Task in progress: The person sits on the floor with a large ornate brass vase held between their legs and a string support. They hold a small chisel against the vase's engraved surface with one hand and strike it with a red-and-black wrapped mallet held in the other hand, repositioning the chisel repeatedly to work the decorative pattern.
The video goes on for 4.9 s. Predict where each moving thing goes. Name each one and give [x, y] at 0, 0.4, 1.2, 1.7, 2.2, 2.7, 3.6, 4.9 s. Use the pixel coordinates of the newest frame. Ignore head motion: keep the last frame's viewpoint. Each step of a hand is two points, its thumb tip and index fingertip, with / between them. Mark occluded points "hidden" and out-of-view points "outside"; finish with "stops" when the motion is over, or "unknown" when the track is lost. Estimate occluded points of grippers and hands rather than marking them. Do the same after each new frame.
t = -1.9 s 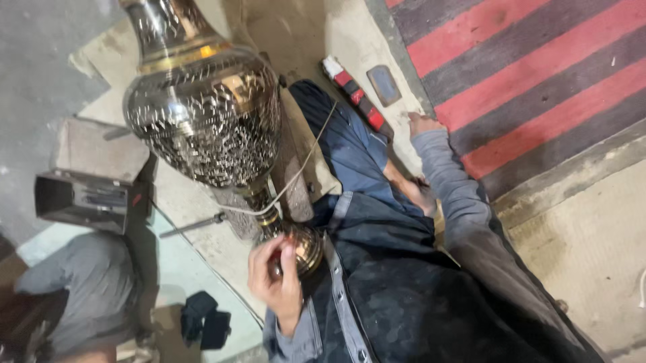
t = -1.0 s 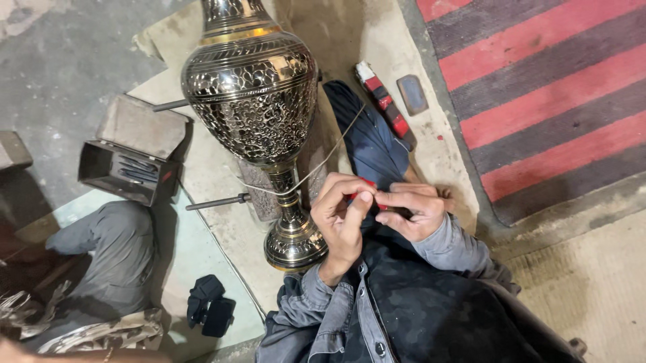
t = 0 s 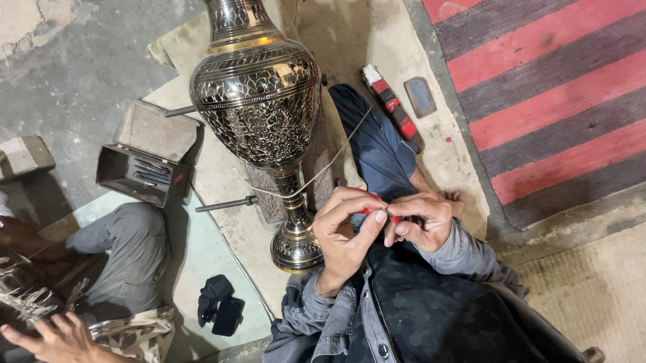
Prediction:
small engraving chisel: [394, 208] [392, 208] [426, 97] [419, 98] [418, 89] hidden hidden hidden
left hand: [382, 212]/[380, 203] [381, 212]/[379, 204] [283, 230]/[276, 221] [287, 223]/[281, 218] [287, 221]/[282, 215] [288, 217]/[282, 212] [287, 213]/[281, 208] [286, 217]/[277, 209]
right hand: [399, 226]/[389, 206] [389, 225]/[387, 205] [419, 88]/[416, 73] [415, 96]/[406, 73] [407, 78]/[407, 72] [406, 66]/[416, 61] [403, 62]/[411, 54] [402, 77]/[407, 71]

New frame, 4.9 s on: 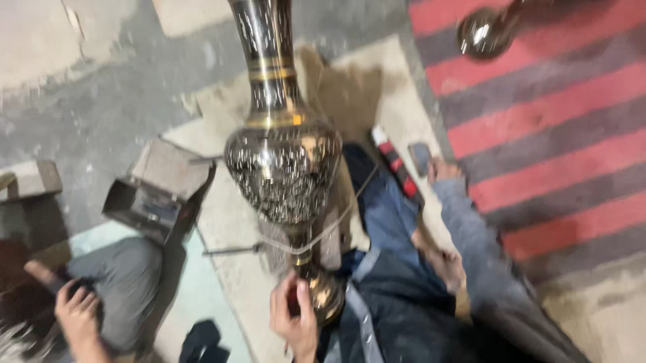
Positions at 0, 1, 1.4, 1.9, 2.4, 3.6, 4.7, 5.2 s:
left hand: [300, 285]/[292, 275] [301, 283]/[297, 278] [304, 281]/[299, 275] [303, 283]/[299, 279] [305, 279]/[300, 274] [303, 282]/[297, 276] [297, 289]/[295, 280] [333, 268]/[349, 250]
right hand: [419, 153]/[423, 147] [420, 136]/[429, 131] [423, 149]/[431, 139] [420, 164]/[424, 158] [424, 145]/[429, 139] [419, 139]/[426, 133] [438, 182]/[439, 176] [390, 232]/[381, 223]

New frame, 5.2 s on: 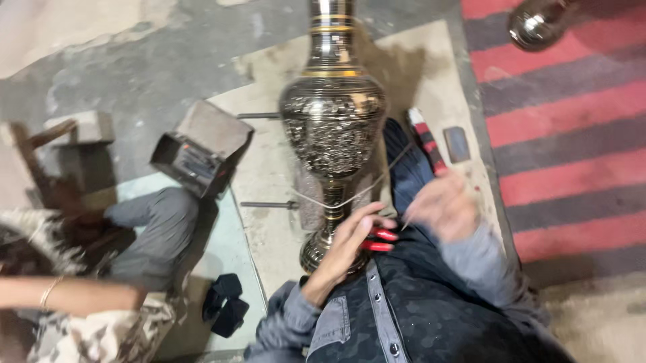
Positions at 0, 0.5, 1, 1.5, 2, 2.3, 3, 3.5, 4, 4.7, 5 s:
red-and-black wrapped mallet: [429, 144] [429, 141] [518, 141] [468, 86] [513, 137] [470, 103] [532, 90] [544, 92] [523, 88] [449, 143] [508, 93]
small engraving chisel: [412, 217] [283, 196] [306, 133] [335, 145] [356, 167] [344, 158] [346, 144] [351, 146] [348, 146] [265, 135] [295, 157]
left hand: [366, 221]/[382, 210] [290, 200]/[282, 181] [323, 153]/[311, 121] [325, 163]/[324, 138] [334, 170]/[346, 156] [330, 165]/[332, 144] [333, 158]/[333, 135] [335, 159]/[337, 137] [336, 161]/[339, 139] [294, 149]/[277, 129] [325, 159]/[312, 148]
right hand: [424, 198]/[416, 189] [423, 159]/[432, 143] [443, 159]/[457, 132] [448, 100]/[438, 78] [441, 114]/[436, 92] [443, 97]/[442, 75] [485, 93]/[492, 70] [500, 91]/[509, 69] [486, 106]/[494, 88] [426, 161]/[438, 144] [452, 117]/[472, 95]

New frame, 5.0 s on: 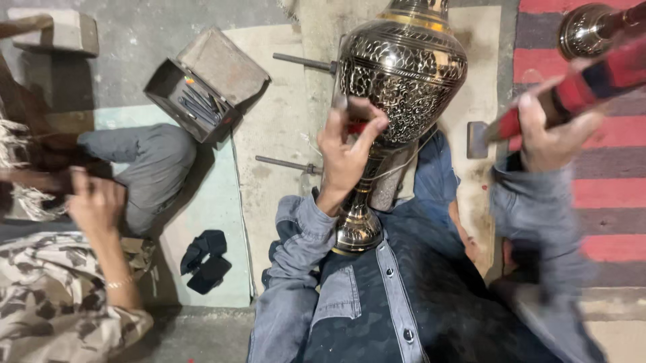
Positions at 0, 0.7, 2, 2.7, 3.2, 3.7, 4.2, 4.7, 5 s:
red-and-black wrapped mallet: [580, 89] [468, 52] [457, 69] [568, 20] [425, 85] [460, 83] [452, 106] [462, 108] [453, 77]
small engraving chisel: [348, 109] hidden [359, 127] [352, 121] hidden hidden hidden [350, 124] [362, 122]
left hand: [382, 118]/[373, 102] [378, 129]/[377, 118] [379, 122]/[373, 117] [379, 128]/[368, 117] [383, 130]/[369, 117] [379, 142]/[374, 122] [376, 147]/[376, 122] [380, 148]/[361, 121] [369, 130]/[364, 117]
right hand: [531, 100]/[560, 80] [508, 55]/[499, 9] [532, 61]/[525, 33] [463, 58]/[470, 32] [470, 52]/[470, 36] [462, 82]/[463, 47] [480, 88]/[494, 59] [488, 93]/[499, 63] [504, 90]/[527, 56]

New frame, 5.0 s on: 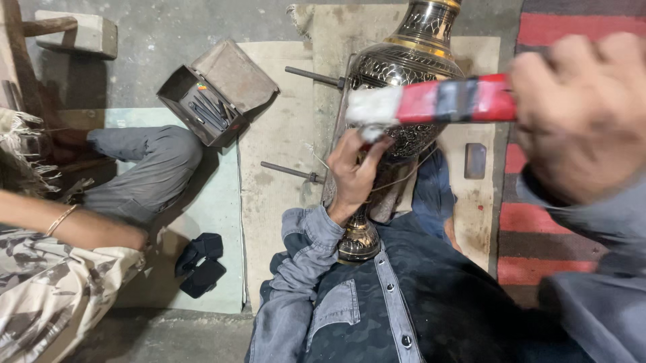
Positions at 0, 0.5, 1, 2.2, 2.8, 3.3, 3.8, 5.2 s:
ornate engraved brass vase: [404, 99] [404, 99] [418, 64] [425, 50] stops
red-and-black wrapped mallet: [456, 101] [481, 159] [480, 83] [538, 26] [560, 3] [532, 47] [611, 76] [570, 87]
small engraving chisel: [368, 137] [294, 189] [317, 182] [430, 43] [446, 32] [460, 23] [511, 56] [490, 69]
wooden support stand with metal rods: [373, 184] [373, 184] [384, 159] [377, 156] stops
left hand: [374, 145]/[371, 133] [298, 195]/[306, 193] [317, 197]/[326, 194] [446, 56]/[446, 27] [439, 71]/[432, 57] [462, 53]/[472, 12] [472, 68]/[502, 38] [462, 79]/[485, 61]
right hand: [502, 115]/[523, 87] [453, 175]/[463, 160] [454, 100]/[454, 93] [573, 48]/[596, 9] [606, 22]/outside [558, 61]/[574, 45] [573, 60]/[605, 41] [571, 72]/[587, 77]

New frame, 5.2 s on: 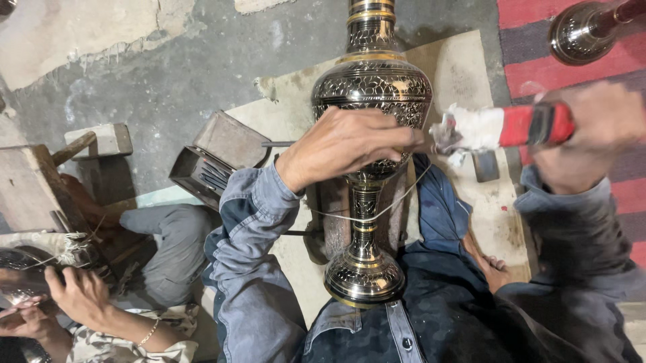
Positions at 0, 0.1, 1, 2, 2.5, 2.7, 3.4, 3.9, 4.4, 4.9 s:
red-and-black wrapped mallet: [525, 125] [590, 124] [595, 114] [531, 108] [551, 103] [563, 98] [491, 102] [584, 96] [581, 84] [507, 105]
small engraving chisel: [424, 144] [424, 133] [427, 135] [420, 141] [401, 142] [400, 141] [391, 138] [404, 135] stops
left hand: [400, 157]/[417, 138] [403, 155]/[420, 125] [400, 155]/[416, 123] [393, 159]/[410, 128] [385, 165]/[392, 132] [385, 166]/[389, 133] [388, 159]/[393, 129] stops
right hand: [522, 109]/[539, 113] [518, 107]/[539, 107] [530, 111]/[545, 109] [525, 115]/[536, 108] [497, 95]/[526, 77] [508, 101]/[517, 97] [500, 87]/[516, 69] [489, 95]/[516, 75] [486, 96]/[503, 80] [497, 102]/[512, 90]

